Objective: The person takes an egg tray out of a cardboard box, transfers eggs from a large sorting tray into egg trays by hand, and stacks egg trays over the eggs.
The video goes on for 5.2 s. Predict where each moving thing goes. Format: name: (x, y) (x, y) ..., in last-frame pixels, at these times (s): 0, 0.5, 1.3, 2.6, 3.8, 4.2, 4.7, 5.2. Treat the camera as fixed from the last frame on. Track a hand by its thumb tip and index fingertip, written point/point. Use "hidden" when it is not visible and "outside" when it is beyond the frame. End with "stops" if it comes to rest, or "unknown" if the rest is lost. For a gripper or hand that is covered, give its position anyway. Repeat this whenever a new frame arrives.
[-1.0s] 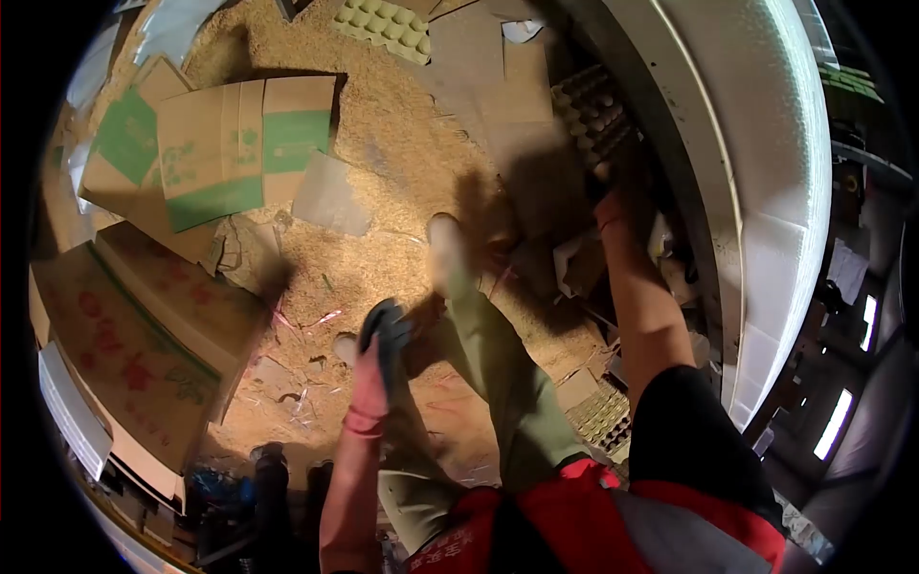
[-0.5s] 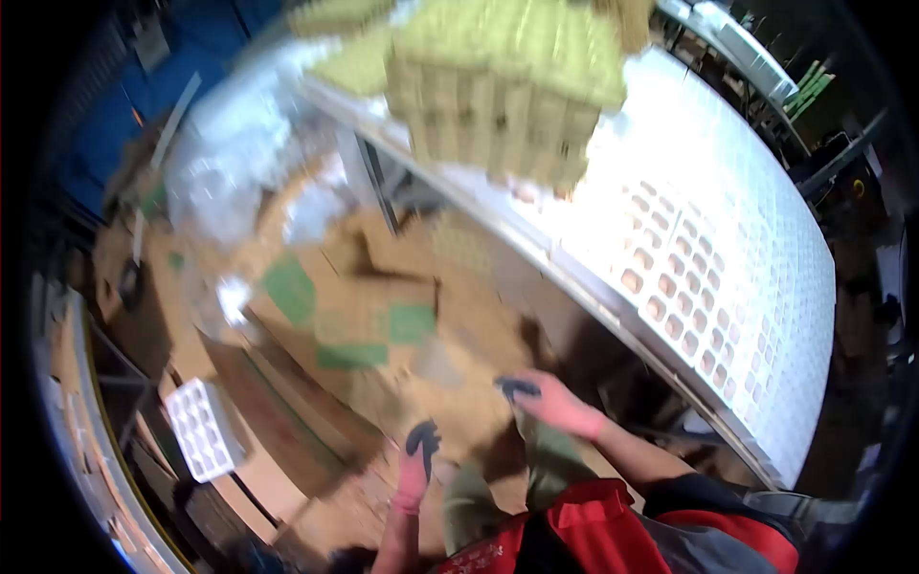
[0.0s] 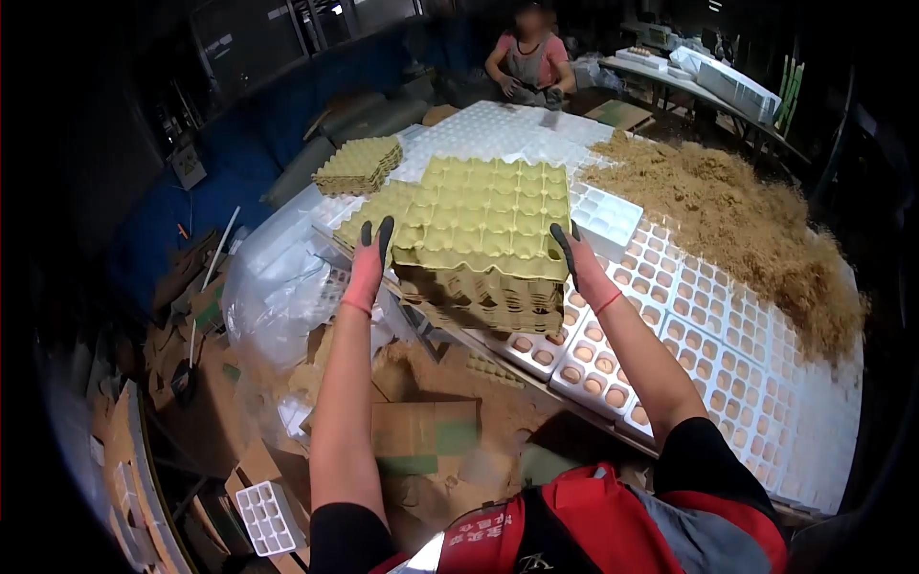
tall stack of yellow egg trays: (481, 234) (489, 235) (482, 234) (502, 229) (487, 220) stops
thin stack of yellow egg trays: (370, 215) (370, 215) (370, 215) (370, 215) (289, 258) (286, 190) (402, 110) (478, 128)
medium stack of yellow egg trays: (359, 164) (359, 164) (359, 164) (359, 164) (350, 158) (393, 77) (504, 187) (550, 213)
left hand: (384, 224)/(376, 223) (407, 237)/(413, 241) (499, 298)/(489, 265) (496, 279)/(507, 283) (270, 295)/(269, 298) (271, 253)/(272, 247) (354, 190)/(364, 174) (406, 219)/(407, 173)
right hand: (555, 227)/(551, 219) (556, 232)/(552, 225) (519, 177)/(505, 178) (562, 178)/(552, 178) (360, 167)/(361, 169) (431, 99)/(425, 103) (572, 253)/(563, 254) (563, 115)/(605, 103)

